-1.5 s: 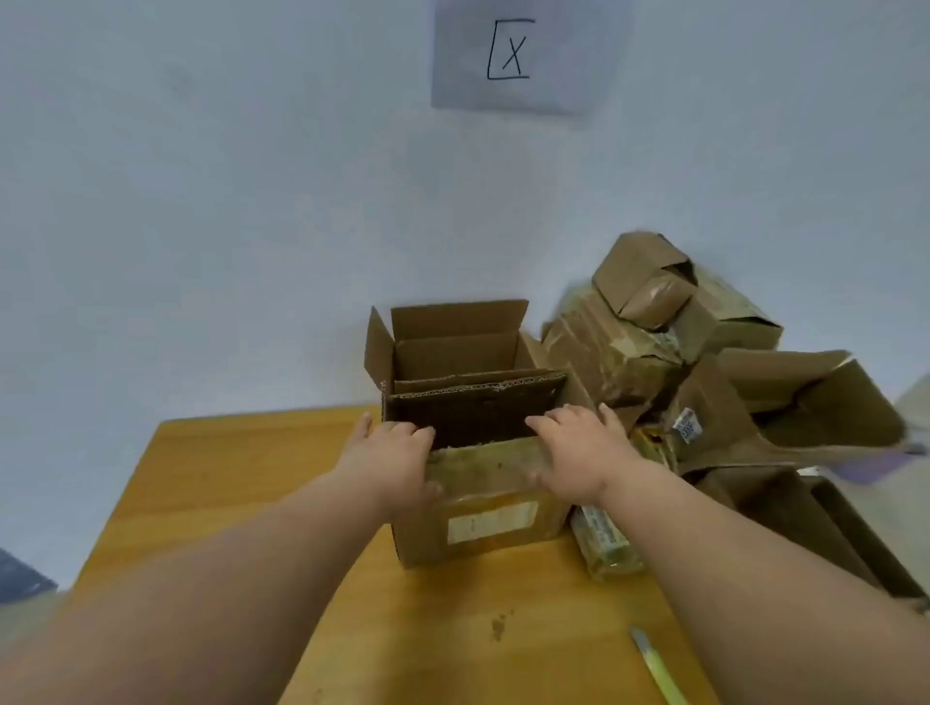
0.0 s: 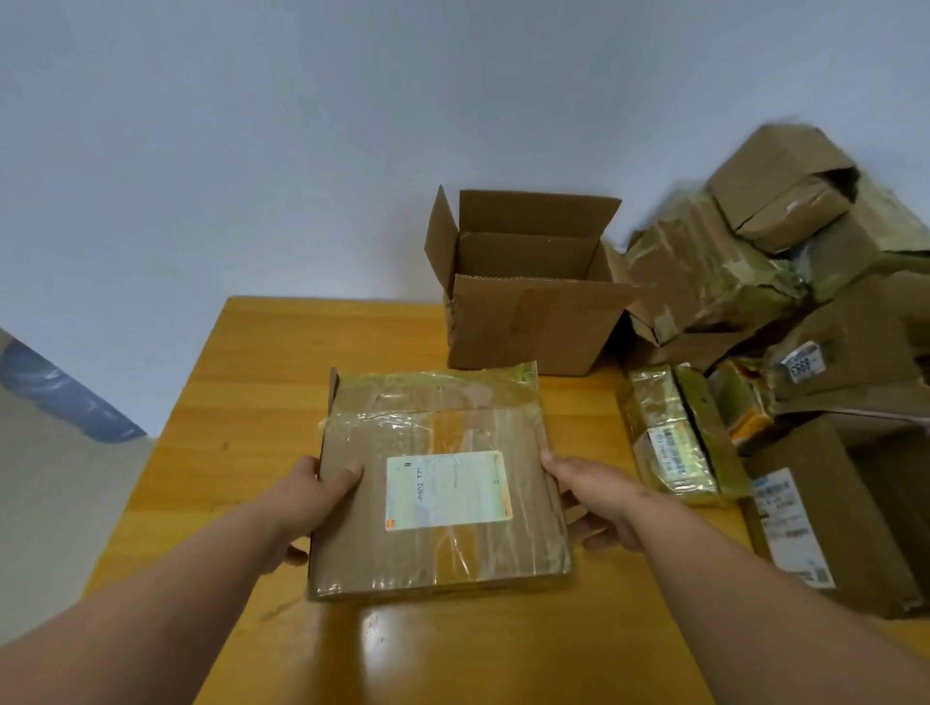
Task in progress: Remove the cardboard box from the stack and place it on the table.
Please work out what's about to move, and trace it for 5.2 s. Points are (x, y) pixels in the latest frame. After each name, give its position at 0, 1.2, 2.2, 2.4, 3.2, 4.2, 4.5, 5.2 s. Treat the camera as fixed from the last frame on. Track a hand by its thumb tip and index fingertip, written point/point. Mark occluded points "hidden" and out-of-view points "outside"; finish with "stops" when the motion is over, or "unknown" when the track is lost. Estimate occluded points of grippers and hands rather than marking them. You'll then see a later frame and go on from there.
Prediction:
cardboard box with yellow tape: (439, 487) (510, 448) (549, 459) (553, 455) (575, 453) (564, 452) stops
yellow utility knife: (729, 599) (729, 599) (723, 587) (710, 591) (796, 430) (749, 413) (751, 417) (761, 440)
left hand: (360, 463)/(332, 473) (443, 355)/(411, 305) (658, 452)/(596, 353) (660, 454)/(596, 354) (687, 509)/(610, 357) (683, 503)/(607, 357) stops
right hand: (541, 451)/(541, 475) (622, 366)/(606, 397) (708, 583)/(702, 568) (680, 561)/(691, 584) (705, 413)/(706, 411) (682, 404)/(682, 406) (684, 406)/(684, 408) (693, 437)/(697, 439)

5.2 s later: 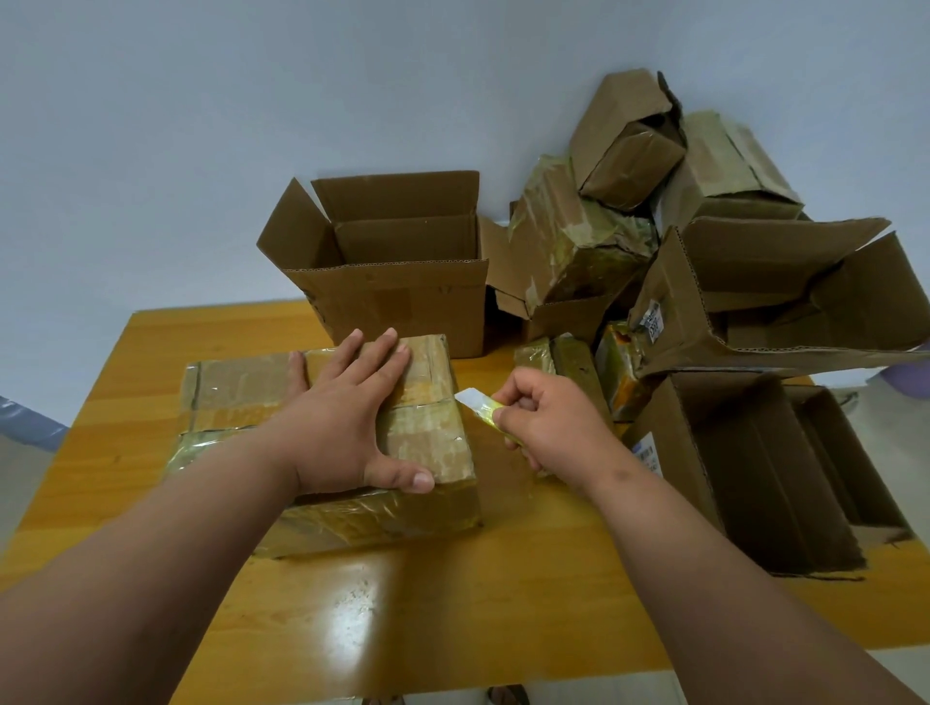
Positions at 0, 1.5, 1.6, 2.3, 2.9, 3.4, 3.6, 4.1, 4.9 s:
cardboard box with yellow tape: (327, 443) (311, 450) (312, 448) (330, 448) (346, 446) (362, 442) (365, 438) (365, 440) (330, 445)
yellow utility knife: (491, 414) (46, 454) (17, 459) (46, 462) (224, 435) (366, 414) (414, 400) (463, 404) (367, 385)
left hand: (435, 483)/(408, 337) (181, 521)/(185, 386) (184, 520)/(185, 385) (223, 516)/(219, 385) (283, 506)/(261, 375) (295, 504)/(265, 376) (297, 503)/(266, 376) (305, 506)/(270, 379) (254, 492)/(189, 427)
right hand: (496, 413)/(495, 415) (221, 418)/(200, 407) (199, 422)/(178, 412) (258, 419)/(229, 425) (333, 399)/(311, 408) (460, 376)/(431, 382) (503, 363)/(474, 375) (521, 371)/(492, 377) (439, 362)/(445, 356)

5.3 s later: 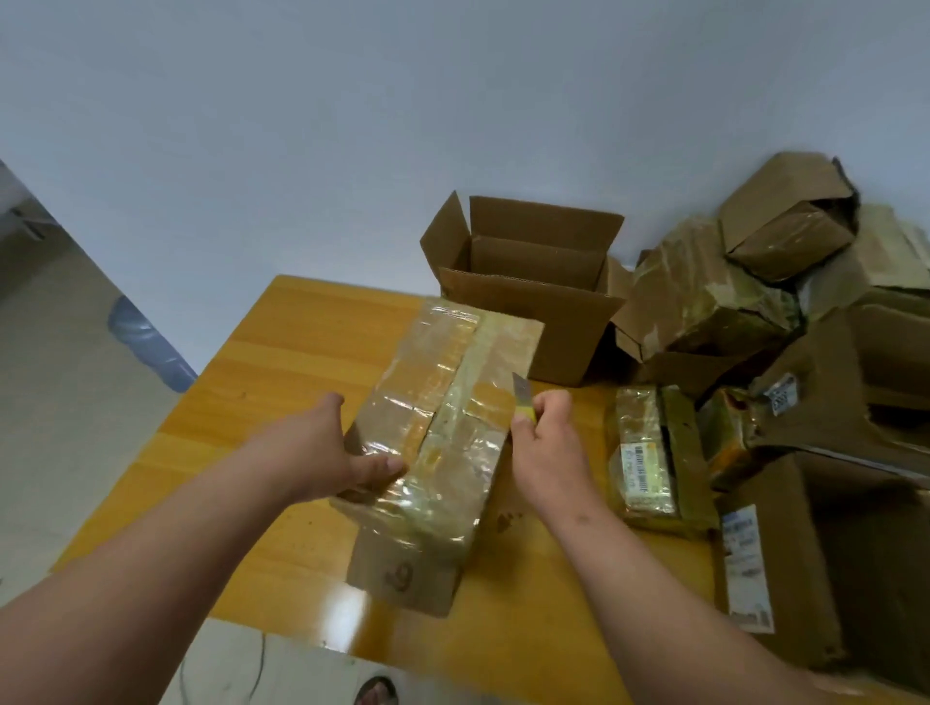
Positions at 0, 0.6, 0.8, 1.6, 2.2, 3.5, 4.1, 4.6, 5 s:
cardboard box with yellow tape: (439, 443) (469, 439) (495, 422) (525, 394) (517, 392) (507, 393) (504, 389) (494, 392) (474, 401)
yellow utility knife: (526, 410) (586, 419) (646, 437) (644, 464) (619, 463) (587, 514) (622, 420) (623, 408) (604, 393)
left hand: (401, 469)/(338, 399) (426, 553)/(481, 421) (494, 520)/(516, 390) (564, 488)/(543, 383) (557, 489)/(534, 384) (539, 503)/(534, 396) (530, 503)/(529, 397) (448, 440)/(460, 425) (479, 446)/(460, 421)
right hand: (519, 406)/(523, 406) (582, 410)/(583, 408) (644, 427)/(640, 426) (651, 443)/(645, 441) (623, 442)/(616, 444) (588, 498)/(586, 508) (570, 414)/(622, 395) (555, 416)/(622, 383) (558, 409)/(605, 363)

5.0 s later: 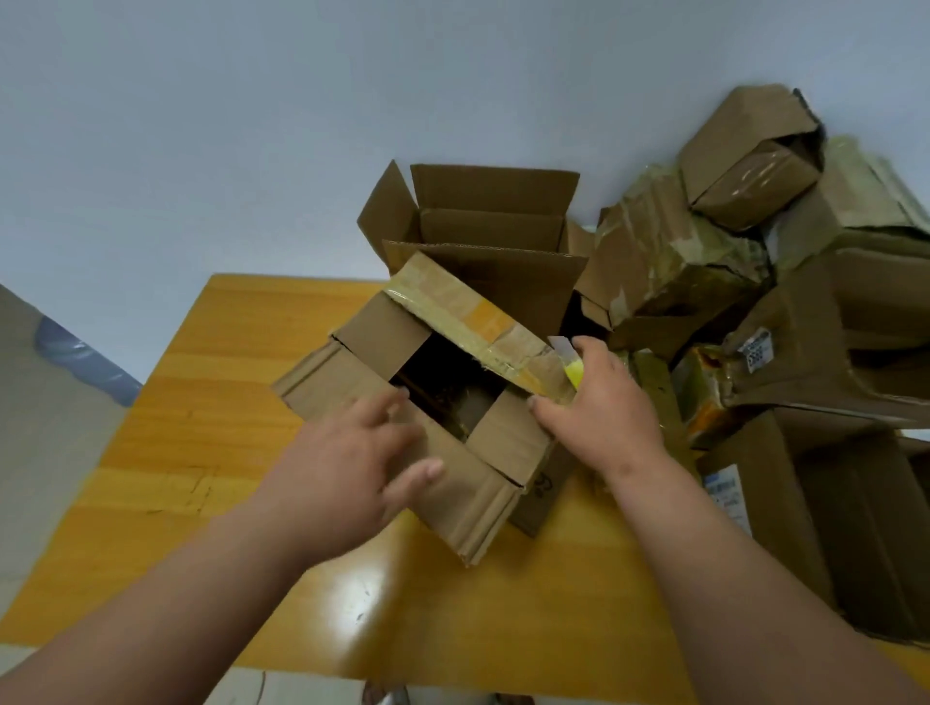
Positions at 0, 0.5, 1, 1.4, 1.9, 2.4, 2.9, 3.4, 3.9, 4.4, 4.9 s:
cardboard box with yellow tape: (436, 400) (440, 388) (440, 382) (433, 381) (428, 381) (420, 401) (280, 460) (258, 498) (304, 464) (251, 424) (256, 443)
yellow utility knife: (575, 372) (631, 367) (642, 365) (633, 371) (604, 379) (616, 381) (430, 450) (323, 559) (511, 463) (540, 498) (540, 498)
left hand: (442, 457)/(423, 424) (410, 378)/(367, 305) (341, 263)/(342, 308) (323, 273)/(328, 302) (311, 284)/(322, 317) (263, 302)/(278, 318) (159, 383)/(188, 395) (199, 489)/(141, 456) (213, 432)/(179, 375) (307, 468)/(284, 422) (302, 519)/(277, 463)
right hand: (529, 394)/(574, 339) (596, 327)/(601, 359) (567, 343)/(657, 347) (507, 402)/(636, 351) (531, 388)/(618, 359) (562, 426)/(576, 383) (400, 500)/(382, 425) (256, 601)/(293, 535) (493, 457)/(511, 438) (427, 474)/(434, 435) (330, 522)/(344, 467)

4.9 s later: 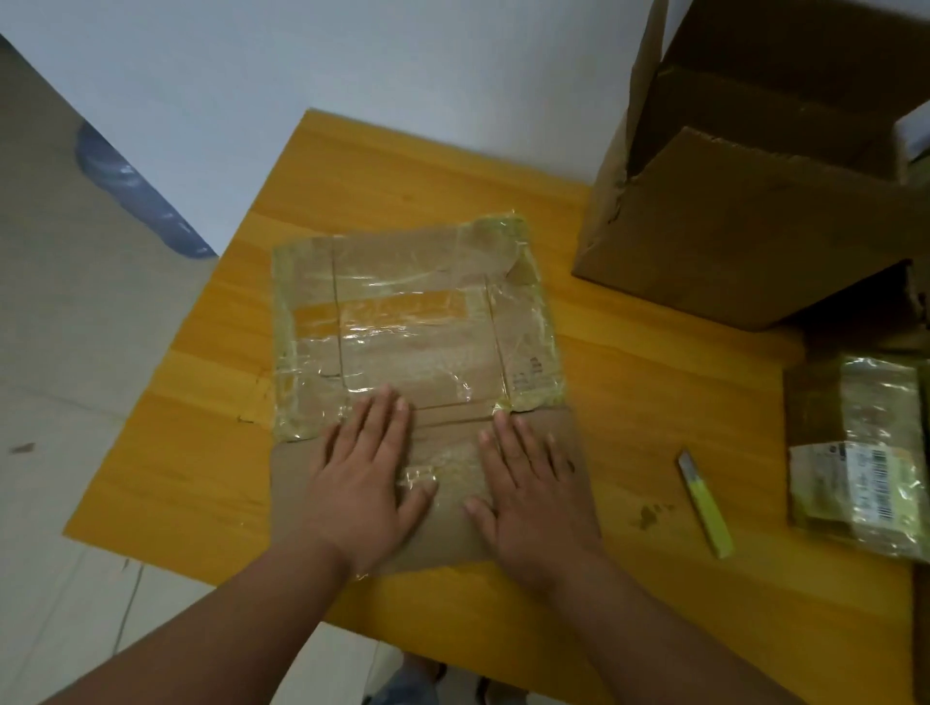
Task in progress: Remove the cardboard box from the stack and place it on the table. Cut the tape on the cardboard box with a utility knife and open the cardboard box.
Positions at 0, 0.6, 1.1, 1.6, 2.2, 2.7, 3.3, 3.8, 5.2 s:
cardboard box with yellow tape: (421, 400) (411, 392) (415, 384) (419, 378) (400, 400) (351, 344) (327, 256) (348, 260) (348, 260)
plain brown cardboard box: (763, 174) (763, 174) (763, 174) (763, 174) (763, 174) (763, 174) (763, 174) (763, 174) (660, 247)
left hand: (434, 480)/(403, 400) (410, 414)/(380, 349) (409, 359)/(380, 303) (411, 307)/(381, 259) (391, 319)/(368, 271) (338, 391)/(335, 329) (344, 315)/(321, 250) (525, 294)/(544, 192) (749, 160)/(727, 197)
right hand: (469, 493)/(486, 424) (430, 433)/(450, 372) (426, 357)/(444, 313) (418, 289)/(435, 238) (424, 383)/(454, 316) (375, 469)/(410, 374) (361, 350)/(380, 281) (594, 383)/(618, 333) (867, 333)/(902, 298)

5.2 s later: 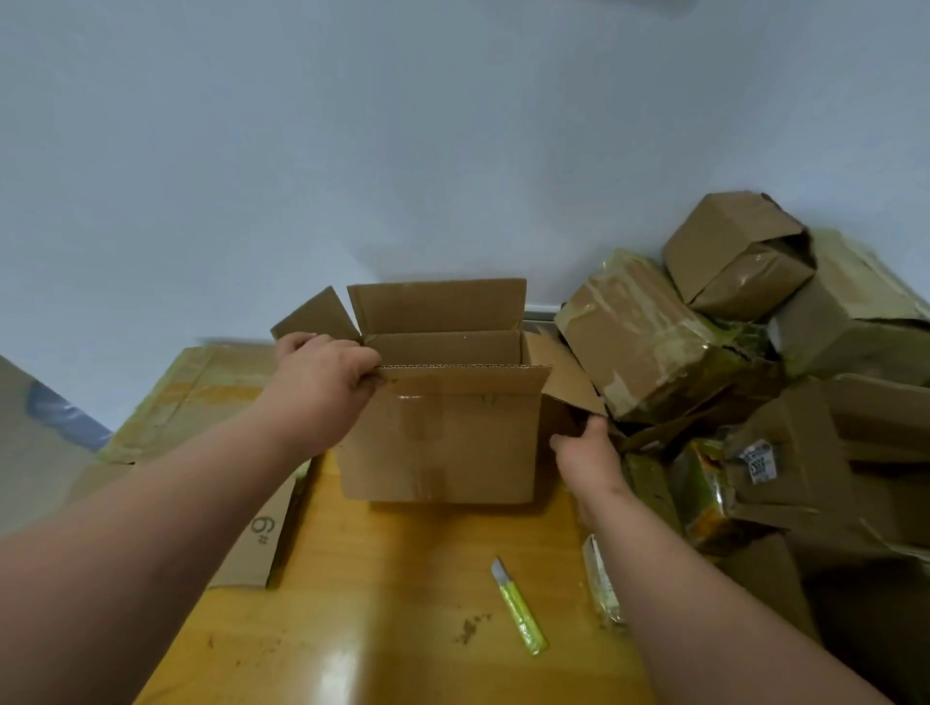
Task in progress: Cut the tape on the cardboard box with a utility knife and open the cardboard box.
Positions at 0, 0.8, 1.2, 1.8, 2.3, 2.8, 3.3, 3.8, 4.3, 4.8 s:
yellow utility knife: (517, 606) (517, 606) (517, 606) (517, 606) (517, 606) (517, 606) (504, 592) (553, 555) (559, 487) (543, 468)
plain brown cardboard box: (440, 400) (413, 440) (407, 475) (416, 442) (405, 483) (399, 503) (390, 477) (385, 481) (405, 469) (406, 471)
left hand: (375, 367)/(372, 387) (316, 335)/(313, 340) (414, 574)/(393, 452) (368, 408)/(358, 377) (462, 506)/(432, 395) (442, 510)/(424, 422) (444, 486)/(429, 415) (455, 536)/(444, 423) (469, 556)/(467, 426) (472, 554)/(470, 425)
right hand: (556, 437)/(580, 408) (493, 458)/(510, 433) (505, 471)/(511, 479) (492, 435)/(514, 420) (513, 417)/(514, 452) (547, 546)/(543, 556) (505, 613)/(516, 584) (539, 572)/(551, 556) (548, 477)/(548, 473) (541, 460)/(531, 466)

